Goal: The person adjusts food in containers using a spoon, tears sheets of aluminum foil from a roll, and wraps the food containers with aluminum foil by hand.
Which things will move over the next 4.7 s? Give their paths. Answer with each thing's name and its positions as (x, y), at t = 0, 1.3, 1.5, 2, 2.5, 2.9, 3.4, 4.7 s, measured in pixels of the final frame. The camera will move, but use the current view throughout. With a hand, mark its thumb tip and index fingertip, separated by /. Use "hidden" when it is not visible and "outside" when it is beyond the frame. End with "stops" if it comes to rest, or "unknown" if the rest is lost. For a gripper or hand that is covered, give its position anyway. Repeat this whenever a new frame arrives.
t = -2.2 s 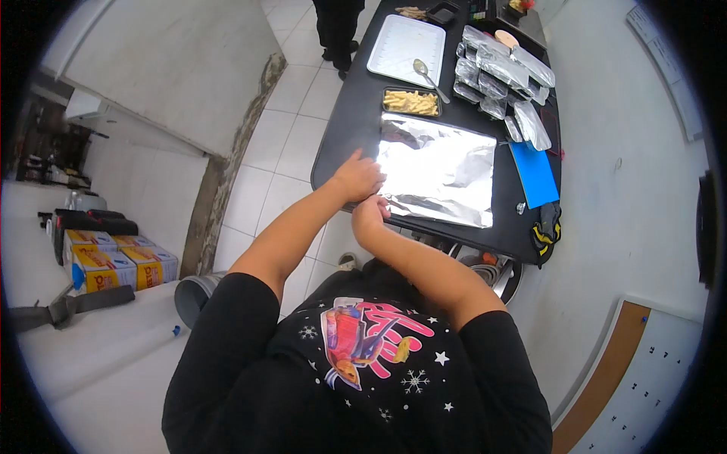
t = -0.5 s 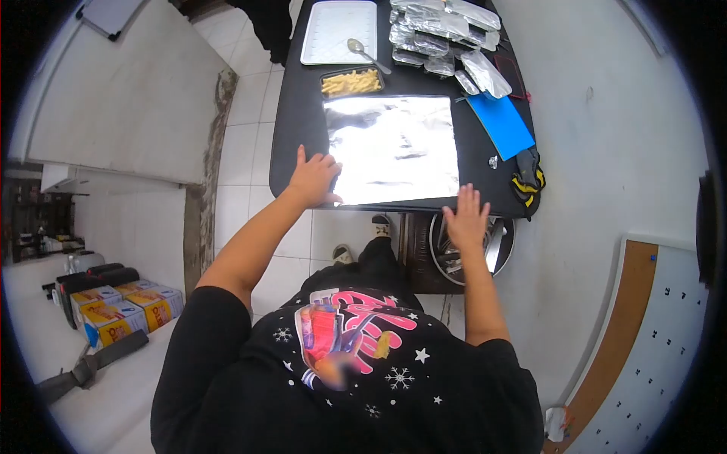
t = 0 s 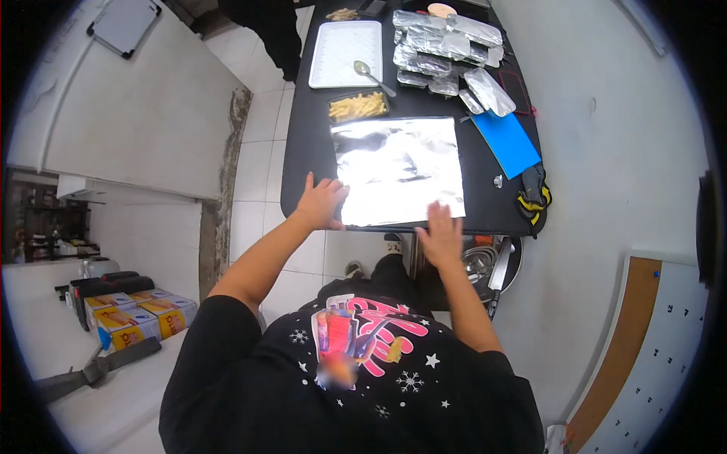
aluminum foil sheet: (399, 171) (401, 166) (401, 167) (400, 171) (425, 200) (424, 258) (418, 265) (407, 258)
left hand: (339, 228)/(346, 188) (348, 145)/(344, 125) (348, 136)/(345, 126) (350, 132)/(348, 127) (361, 232)/(367, 231) (401, 288)/(408, 275) (459, 207)/(452, 200) (463, 215)/(453, 201)
right hand: (418, 229)/(434, 204) (451, 214)/(459, 196) (441, 202)/(443, 187) (426, 203)/(426, 195) (448, 242)/(450, 235) (459, 271)/(463, 269) (447, 295)/(444, 295) (430, 294)/(416, 296)

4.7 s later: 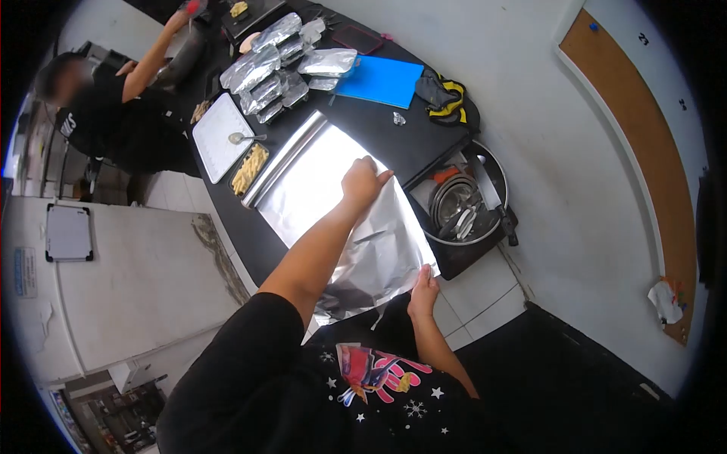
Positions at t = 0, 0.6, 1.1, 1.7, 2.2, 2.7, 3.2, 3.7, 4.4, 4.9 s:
aluminum foil sheet: (375, 252) (385, 253) (375, 255) (377, 258) (379, 267) (373, 271) (375, 279) (366, 288) (365, 291) (397, 303)
left hand: (390, 175)/(372, 172) (380, 172)/(373, 164) (359, 194)/(370, 178) (339, 207)/(346, 189) (338, 207)/(345, 190) (328, 219)/(330, 199) unknown
right hand: (426, 264)/(415, 277) (426, 271)/(418, 282) (421, 279)/(408, 286) (407, 289)/(399, 295) (381, 305)/(387, 297) (371, 312)/(378, 300) (369, 319)/(377, 306) (362, 327)/(369, 314) (355, 330)/(362, 320) (379, 340)/(388, 333)

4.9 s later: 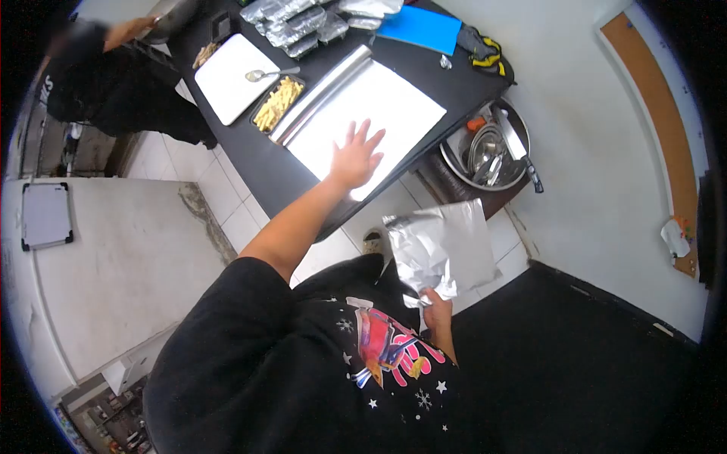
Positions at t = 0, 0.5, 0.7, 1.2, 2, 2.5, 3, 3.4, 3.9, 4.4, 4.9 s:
aluminum foil roll: (320, 94) (326, 90) (344, 103) (389, 145) (441, 30) stops
aluminum foil sheet: (441, 247) (492, 278) (495, 275) (510, 250) (535, 139) (505, 103) (438, 47) (372, 110) (380, 131) (376, 133) (374, 129)
left hand: (378, 154)/(381, 131) (313, 122)/(308, 105) (335, 134)/(327, 107) (376, 157)/(363, 133) (463, 27)/(434, 27) unknown
right hand: (426, 290)/(433, 281) (477, 293)/(484, 288) (477, 291)/(488, 287) (496, 267)/(501, 265) (555, 191)/(560, 198) (580, 149)/(572, 144) (500, 82)/(502, 89) (434, 113)/(429, 111) (434, 123)/(433, 126) (457, 136)/(416, 113) (439, 125)/(419, 126)

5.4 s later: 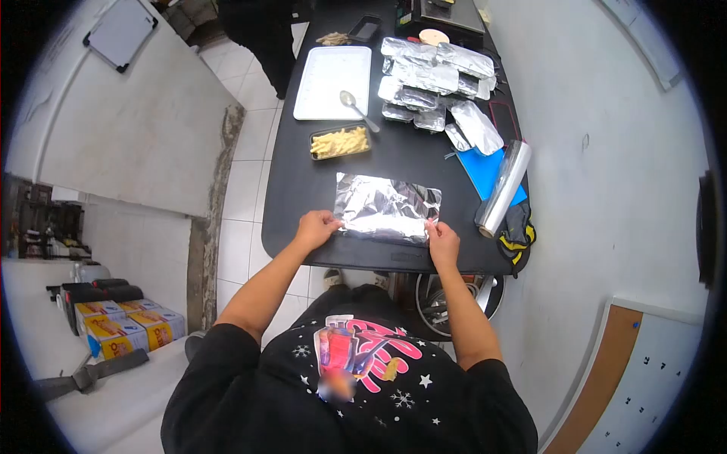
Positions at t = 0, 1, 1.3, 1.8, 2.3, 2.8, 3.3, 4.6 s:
aluminum foil sheet: (387, 209) (382, 210) (383, 211) (384, 212) (383, 214) (380, 215) (371, 223) (401, 236)
left hand: (341, 226)/(332, 225) (337, 226)/(330, 226) (337, 225)/(330, 225) (355, 225)/(361, 216) (363, 236)/(357, 218) (289, 228)/(267, 211) (322, 210)/(317, 200) (428, 214)/(424, 210)
right hand: (428, 222)/(433, 232) (428, 218)/(438, 220) (361, 232)/(363, 214) (363, 238)/(365, 219) (414, 249)/(422, 228) (375, 263)/(379, 241) (384, 264)/(378, 245) (460, 257)/(454, 257)

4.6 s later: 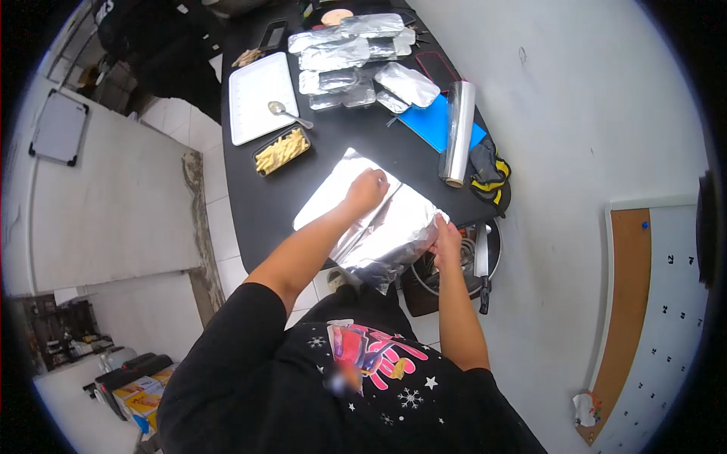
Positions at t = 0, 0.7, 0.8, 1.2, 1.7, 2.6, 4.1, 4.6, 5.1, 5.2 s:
aluminum foil sheet: (369, 218) (370, 223) (370, 223) (370, 222) (374, 219) (357, 193) (353, 192) (347, 206) (337, 218) (328, 220)
aluminum foil sheet: hidden hidden hidden hidden hidden (407, 229) (414, 243) (456, 239) (451, 144) (448, 145)
left hand: (387, 186)/(382, 184) (399, 183)/(384, 181) (400, 183)/(384, 180) (397, 179)/(384, 178) (387, 189)/(394, 173) (368, 199)/(374, 181) (364, 207)/(367, 186) (339, 270)/(357, 241) (320, 255)/(322, 250) (305, 250)/(305, 246)
right hand: (436, 217)/(431, 219) (437, 224)/(429, 230) (434, 226)/(427, 232) (430, 233)/(420, 242) (443, 227)/(432, 237) (428, 242)/(427, 251) (396, 273)/(404, 261) (436, 280)/(447, 265) (459, 159)/(473, 156) (475, 153)/(504, 148)

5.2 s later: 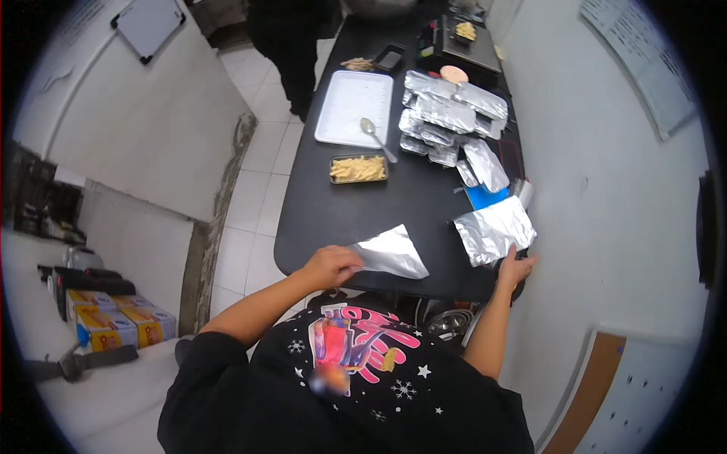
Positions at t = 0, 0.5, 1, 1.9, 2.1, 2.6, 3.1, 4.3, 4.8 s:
aluminum foil sheet: (389, 253) (359, 243) (350, 247) (349, 249) (349, 249) (346, 255) (345, 254) (365, 241) (362, 247)
metal spoon: (376, 136) (376, 136) (374, 133) (381, 163) (378, 161) (356, 168) (361, 161) (411, 166) (422, 169)
left hand: (356, 268)/(358, 266) (316, 257)/(319, 251) (310, 272)/(315, 263) (308, 255)/(311, 249) (307, 256)/(310, 249) (304, 260)/(307, 254) (305, 260)/(308, 253) (320, 254)/(323, 248) (319, 253)/(322, 246)
right hand: (513, 247)/(536, 252) (406, 158)/(405, 155) (387, 142)/(389, 143) (406, 170)/(401, 167) (403, 166)/(397, 164) (378, 166)/(373, 165) (384, 158)/(381, 158) (434, 175)/(430, 171) (445, 177)/(442, 172)

